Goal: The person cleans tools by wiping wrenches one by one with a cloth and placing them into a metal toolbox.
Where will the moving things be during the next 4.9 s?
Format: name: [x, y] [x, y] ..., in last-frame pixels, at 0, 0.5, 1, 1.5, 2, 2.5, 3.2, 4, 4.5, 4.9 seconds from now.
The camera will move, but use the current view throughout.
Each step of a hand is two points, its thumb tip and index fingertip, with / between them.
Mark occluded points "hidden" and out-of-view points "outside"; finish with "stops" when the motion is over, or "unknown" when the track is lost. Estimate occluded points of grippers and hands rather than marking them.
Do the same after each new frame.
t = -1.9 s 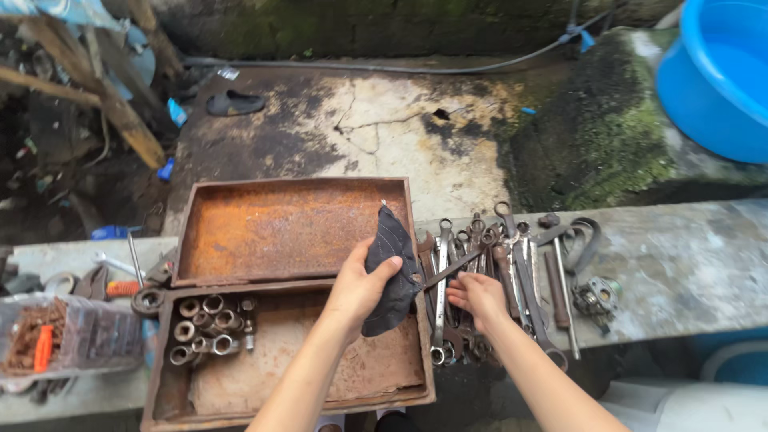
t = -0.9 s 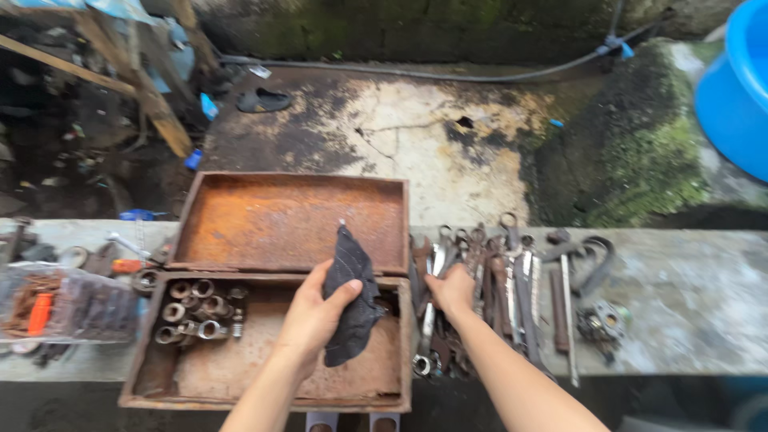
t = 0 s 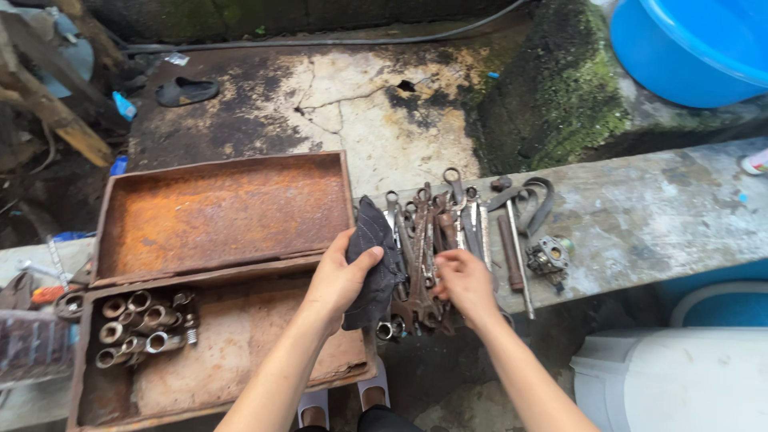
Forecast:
dark cloth: [374, 264] [442, 248] [434, 252] [422, 249] [409, 247] [395, 255] [372, 187] [162, 144] [163, 105] [195, 106]
large dark ring wrench: [470, 240] [470, 240] [470, 240] [470, 240] [472, 255] [509, 255] [350, 277] [235, 287] [288, 239] [276, 216]
left hand: [378, 250]/[372, 232] [451, 237]/[440, 217] [443, 240]/[431, 222] [431, 235]/[420, 219] [417, 235]/[408, 217] [391, 239]/[401, 223] [345, 159]/[342, 152] [152, 82]/[181, 104] [140, 50]/[158, 79] [238, 135]/[201, 69]
right hand: [438, 262]/[437, 260] [516, 276]/[518, 269] [496, 284]/[499, 273] [483, 272]/[486, 269] [469, 269]/[480, 260] [501, 257]/[504, 250] [372, 276]/[363, 272] [330, 304]/[324, 304] [353, 267]/[344, 263] [360, 250]/[355, 227]

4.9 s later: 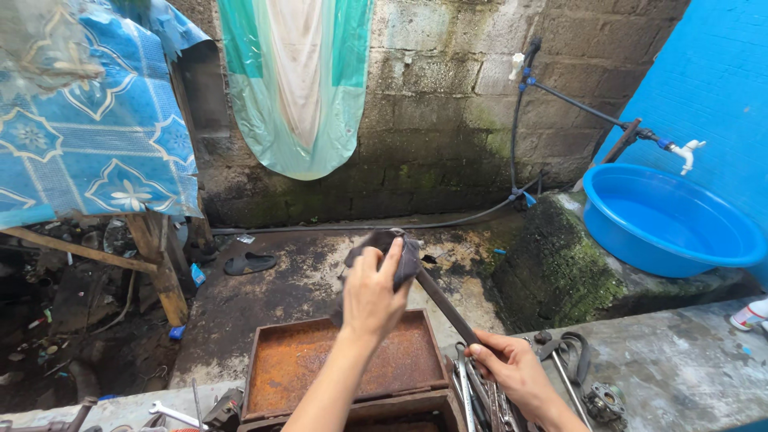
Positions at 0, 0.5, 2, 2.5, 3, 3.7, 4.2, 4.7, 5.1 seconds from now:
dark cloth: [390, 258] [398, 261] [446, 343] [414, 368] [385, 379] outside outside outside outside
large dark ring wrench: [454, 318] [461, 323] [518, 332] [505, 335] [489, 344] [434, 424] outside outside outside
left hand: [414, 273]/[396, 239] [416, 263]/[400, 250] [486, 330]/[459, 334] [411, 307]/[402, 314] [382, 317]/[377, 343] outside/[420, 421] outside outside outside
right hand: [474, 350]/[462, 335] [478, 352]/[470, 333] [658, 271]/[629, 298] [658, 279]/[627, 306] [630, 282]/[612, 313] [516, 351]/[509, 375] [491, 376]/[475, 377] [473, 401]/[462, 386] [472, 401]/[459, 386]

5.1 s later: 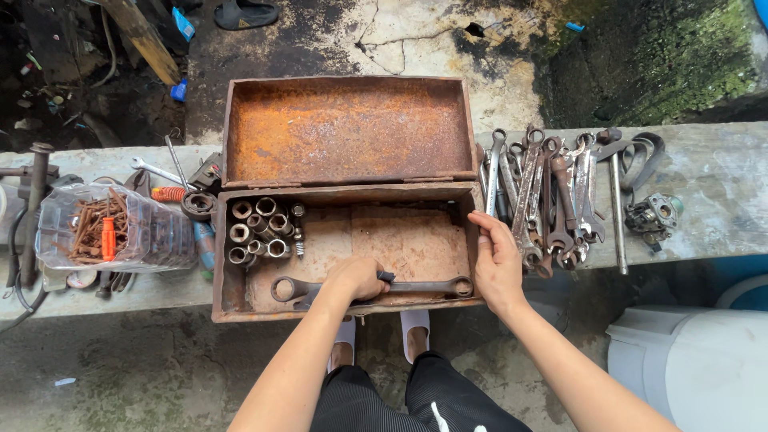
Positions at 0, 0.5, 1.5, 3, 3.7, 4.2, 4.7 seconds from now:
dark cloth: [348, 292] [350, 292] [363, 289] [452, 199] [533, 179] [389, 132] [413, 127]
long silver ring wrench: [492, 186] [492, 186] [492, 186] [487, 211] [565, 55] outside [452, 11]
left hand: [385, 289]/[383, 277] [385, 292]/[381, 280] [384, 280]/[375, 271] [412, 134]/[443, 149] [560, 92]/[517, 134] [382, 15]/[387, 45] [401, 2]/[415, 29]
right hand: [484, 234]/[472, 216] [478, 239]/[471, 217] [487, 242]/[479, 226] [485, 215]/[492, 206] [547, 84]/[546, 57] outside [420, 40]/[412, 17]

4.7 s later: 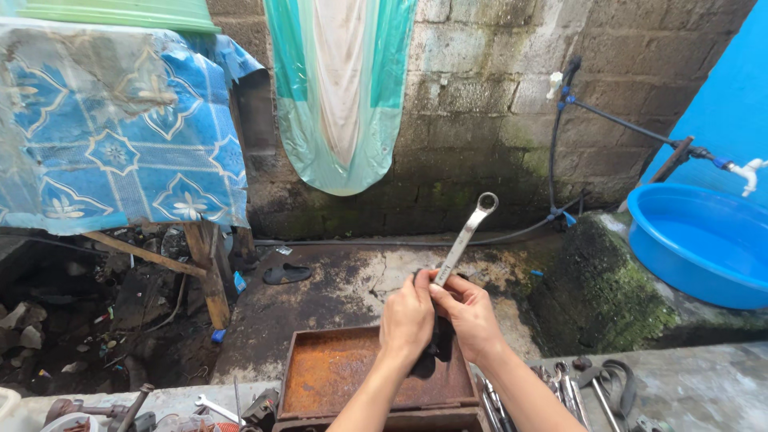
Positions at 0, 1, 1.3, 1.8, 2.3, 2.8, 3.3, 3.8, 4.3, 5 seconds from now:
dark cloth: [434, 336] [419, 265] [419, 277] [445, 306] [448, 377] outside outside outside outside outside
long silver ring wrench: [446, 269] [428, 332] [433, 339] [443, 358] [448, 377] outside outside outside outside outside
left hand: [424, 275]/[429, 282] [414, 215]/[406, 236] [409, 217]/[404, 261] [391, 252]/[441, 272] [460, 345]/[450, 344] [432, 420]/[435, 408] outside outside outside outside
right hand: [433, 289]/[427, 276] [424, 348]/[415, 339] [433, 361]/[424, 349] [440, 370]/[430, 369] [448, 388]/[439, 386] [470, 416]/[461, 402] outside/[472, 425] outside/[472, 421] stops

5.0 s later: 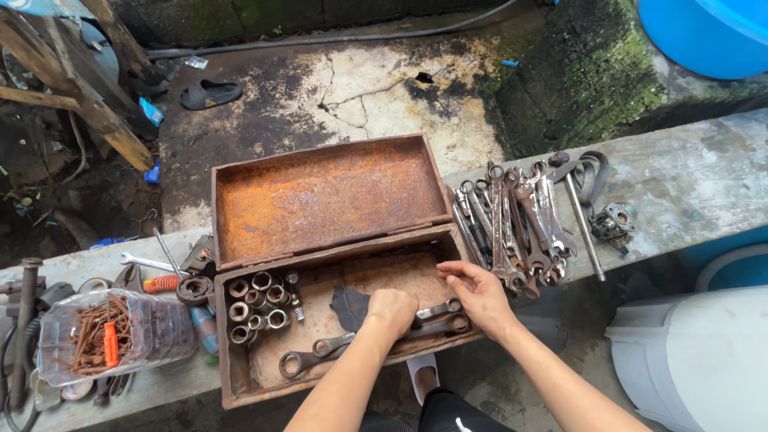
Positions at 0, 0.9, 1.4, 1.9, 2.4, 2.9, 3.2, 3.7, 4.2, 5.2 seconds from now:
dark cloth: [353, 308] [471, 253] [538, 230] [523, 222] [527, 218] [549, 212] [545, 205] [545, 208] [544, 213] [436, 136]
steel bar with socket head: [582, 221] [582, 221] [582, 221] [568, 224] [583, 232] [629, 220] [638, 237] [642, 222] [647, 243] [474, 204]
left hand: [404, 319]/[405, 314] [487, 205]/[478, 211] [541, 212]/[535, 206] [525, 202]/[516, 198] [530, 195]/[524, 191] [550, 188]/[544, 184] [546, 182]/[542, 179] [547, 182]/[542, 178] [550, 184]/[546, 183] [384, 99]/[405, 111]
right hand: [449, 279]/[440, 267] [500, 247]/[488, 243] [580, 235]/[570, 231] [576, 269]/[578, 257] [583, 259]/[584, 256] [654, 239]/[647, 233] [670, 238]/[673, 246] [682, 229]/[675, 231] [702, 236]/[684, 253] [509, 237]/[498, 256]

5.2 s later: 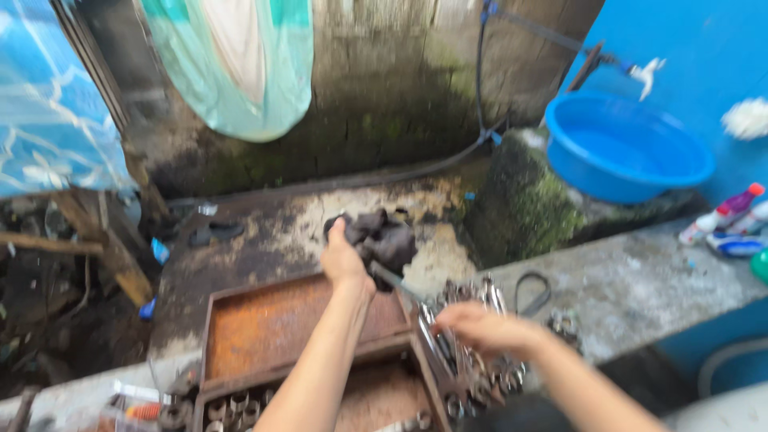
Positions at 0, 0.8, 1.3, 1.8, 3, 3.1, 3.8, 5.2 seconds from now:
dark cloth: [380, 244] [307, 219] [317, 243] [325, 267] [286, 258] [286, 251] [277, 218] [268, 384]
steel bar with socket head: [408, 294] [324, 302] [335, 294] [304, 330] [303, 264] [299, 257] [319, 222] [312, 375]
left hand: [339, 219]/[357, 226] [233, 201]/[281, 198] [287, 227]/[309, 213] [335, 246]/[328, 246] [281, 275]/[274, 256] [267, 262]/[271, 248] [251, 227]/[259, 213] [270, 413]/[254, 390]
right hand: [440, 321]/[436, 338] [325, 311]/[327, 310] [333, 298]/[327, 306] [353, 276]/[360, 275] [392, 229]/[389, 229] [394, 227]/[391, 224] [412, 210]/[405, 191] [398, 351]/[397, 333]

